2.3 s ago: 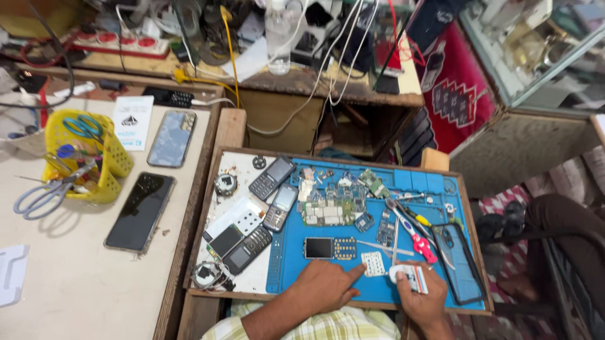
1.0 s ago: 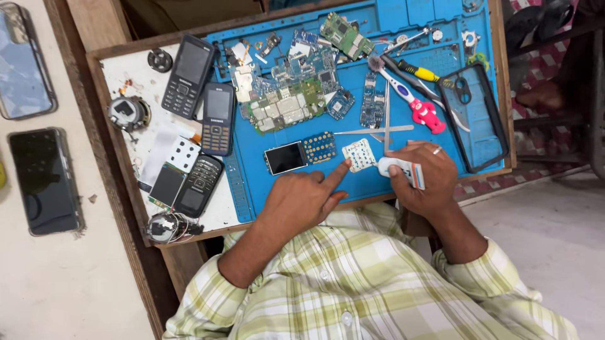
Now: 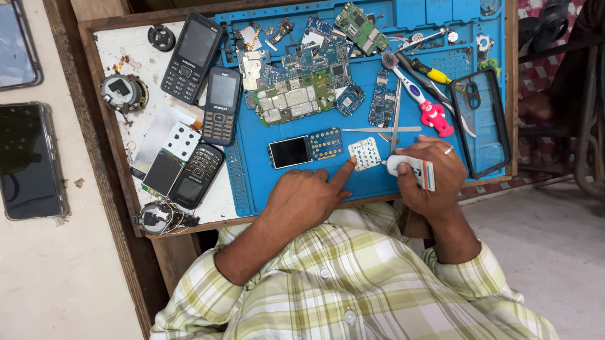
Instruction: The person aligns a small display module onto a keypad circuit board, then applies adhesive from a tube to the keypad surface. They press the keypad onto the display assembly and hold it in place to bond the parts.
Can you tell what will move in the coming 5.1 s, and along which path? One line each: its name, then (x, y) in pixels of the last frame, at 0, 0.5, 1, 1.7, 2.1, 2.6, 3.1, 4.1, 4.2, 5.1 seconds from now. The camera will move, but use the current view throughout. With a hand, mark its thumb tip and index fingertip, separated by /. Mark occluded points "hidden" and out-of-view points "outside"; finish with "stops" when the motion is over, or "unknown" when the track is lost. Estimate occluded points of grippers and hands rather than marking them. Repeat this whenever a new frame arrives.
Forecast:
white adhesive tube: (410, 170) (400, 173) (475, 144) (419, 119) (413, 108) (415, 102) (419, 96) (413, 105) stops
left hand: (348, 197)/(351, 161) (349, 198)/(352, 163) (353, 190)/(354, 153) (343, 153)/(362, 132) (358, 141)/(359, 132) (369, 124)/(370, 110) (371, 118)/(373, 101) (368, 132)/(371, 111) stops
right hand: (400, 159)/(400, 153) (391, 165)/(391, 158) (475, 141)/(462, 126) (445, 108)/(428, 104) (410, 111)/(403, 100) (412, 107)/(399, 96) (422, 96)/(402, 93) (416, 106)/(398, 97) stops

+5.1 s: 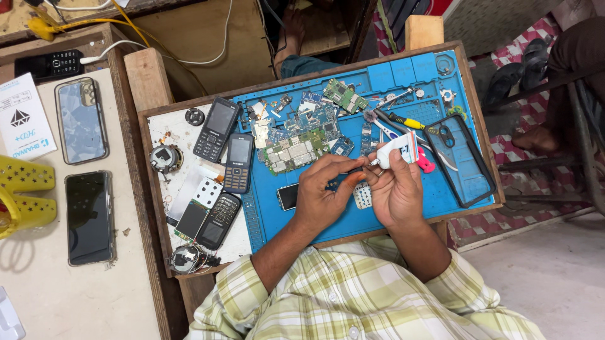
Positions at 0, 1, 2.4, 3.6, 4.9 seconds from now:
white adhesive tube: (397, 151) (401, 148) (393, 134) (395, 147) (402, 143)
left hand: (362, 177)/(360, 161) (360, 173)/(358, 160) (358, 158)/(357, 149) (357, 167)/(355, 159) (354, 158)/(352, 148)
right hand: (400, 153)/(383, 147) (390, 157)/(385, 145) (388, 135)/(376, 124) (382, 153)/(377, 140) (390, 151)/(382, 137)

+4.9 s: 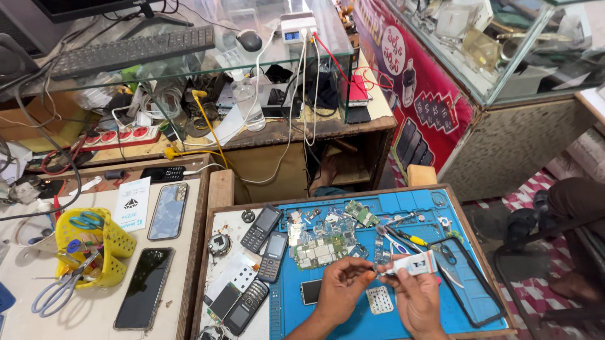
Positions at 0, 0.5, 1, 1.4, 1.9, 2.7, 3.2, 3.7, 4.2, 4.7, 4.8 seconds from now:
white adhesive tube: (414, 264) (382, 245) (362, 259) (357, 267) (369, 251) (341, 252) stops
small black tube cap: hidden hidden hidden hidden hidden (406, 235) (367, 241) stops
left hand: (371, 272)/(369, 263) (363, 256)/(362, 252) (354, 252)/(353, 247) (357, 253)/(354, 255) (339, 245)/(351, 255) (343, 252)/(343, 238) (342, 255)/(345, 243) (343, 254)/(345, 242) (342, 253)/(345, 243) (346, 254)/(344, 239) (348, 256)/(346, 240)
right hand: (404, 271)/(396, 258) (388, 261)/(380, 242) (365, 275)/(360, 257) (362, 285)/(353, 266) (369, 264)/(365, 252) (408, 239)/(404, 228) (374, 239)/(367, 234) (370, 240)/(365, 235) (369, 240)/(363, 237) (364, 244)/(361, 241) (362, 246)/(361, 244)

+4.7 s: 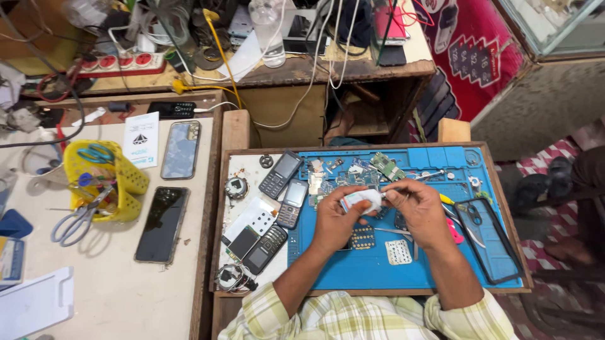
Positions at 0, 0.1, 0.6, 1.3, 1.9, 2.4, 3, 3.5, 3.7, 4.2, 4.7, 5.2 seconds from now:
white adhesive tube: (361, 201) (363, 202) (370, 208) (377, 216) (383, 227) (382, 230) (239, 211) (243, 208) stops
small black tube cap: (389, 195) (389, 195) (396, 205) (405, 215) (405, 225) (404, 229) (319, 208) (255, 191) stops
left hand: (368, 203)/(366, 188) (370, 205)/(369, 190) (377, 212)/(378, 197) (383, 219)/(386, 205) (396, 239)/(398, 219) (398, 242)/(400, 223) (254, 204)/(241, 191) (261, 203)/(244, 185) (260, 206)/(247, 188) (377, 265)/(373, 239) (379, 246)/(389, 237) (380, 251)/(393, 227)
right hand: (388, 195)/(384, 191) (385, 197)/(383, 195) (397, 200)/(398, 208) (411, 220)/(413, 212) (408, 220)/(412, 226) (430, 227)/(420, 222) (409, 279)/(416, 247) (387, 275)/(413, 242) (388, 273)/(414, 239) (389, 275)/(411, 240) (385, 265)/(401, 233) (384, 264)/(398, 235)

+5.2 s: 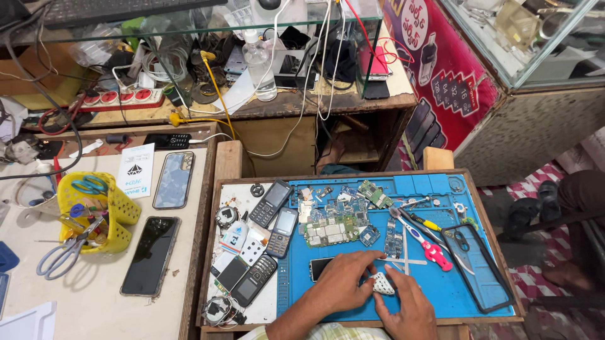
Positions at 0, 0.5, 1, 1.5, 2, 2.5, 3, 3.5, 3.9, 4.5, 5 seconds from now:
white keypad membrane: (382, 283) (379, 276) (379, 260) (382, 262) (379, 260) (384, 265) (387, 270) (384, 270) (379, 274) (375, 274) (374, 276)
left hand: (370, 282)/(382, 258) (367, 276)/(380, 253) (368, 267)/(368, 239) (373, 267)/(372, 240) (370, 266)/(369, 243) (374, 272)/(375, 257) (375, 276)/(377, 263) (369, 275)/(377, 263) (363, 300)/(369, 297) (365, 291)/(365, 289) (362, 295)/(366, 290)
right hand: (377, 296)/(388, 265) (379, 299)/(399, 258) (414, 275)/(409, 262) (412, 268)/(409, 251) (409, 268)/(409, 257) (402, 276)/(401, 265) (402, 280)/(403, 275) (399, 284)/(400, 278) (403, 285)/(396, 264) (381, 299)/(374, 258) (378, 291)/(371, 253)

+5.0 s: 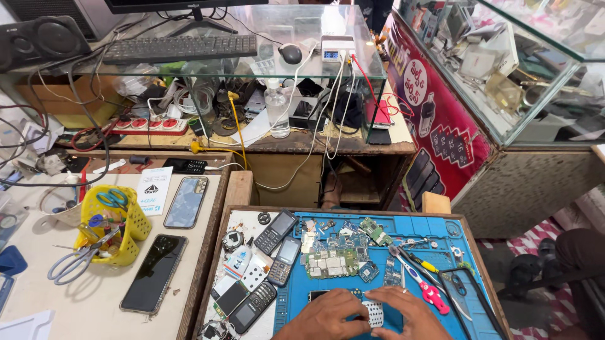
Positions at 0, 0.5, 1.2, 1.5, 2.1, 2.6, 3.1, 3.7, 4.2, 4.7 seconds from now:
white keypad membrane: (372, 314) (372, 310) (376, 312) (379, 309) (381, 317) (365, 317) (362, 319) (361, 316) (357, 315) (353, 316)
left hand: (359, 334)/(364, 329) (363, 322)/(357, 317) (358, 331)/(365, 327) (346, 325)/(352, 302) (347, 339)/(347, 302) (347, 333)/(345, 291) (339, 337)/(343, 299) (336, 336)/(339, 299) (338, 338)/(343, 305) (339, 336)/(346, 318)
right hand: (375, 335)/(369, 294) (374, 317)/(368, 291) (376, 330)/(371, 300) (376, 324)/(374, 295) (381, 334)/(378, 300) (367, 336)/(359, 302) (368, 337)/(359, 306) (367, 334)/(358, 301) (362, 331)/(355, 303) (359, 329)/(351, 301)

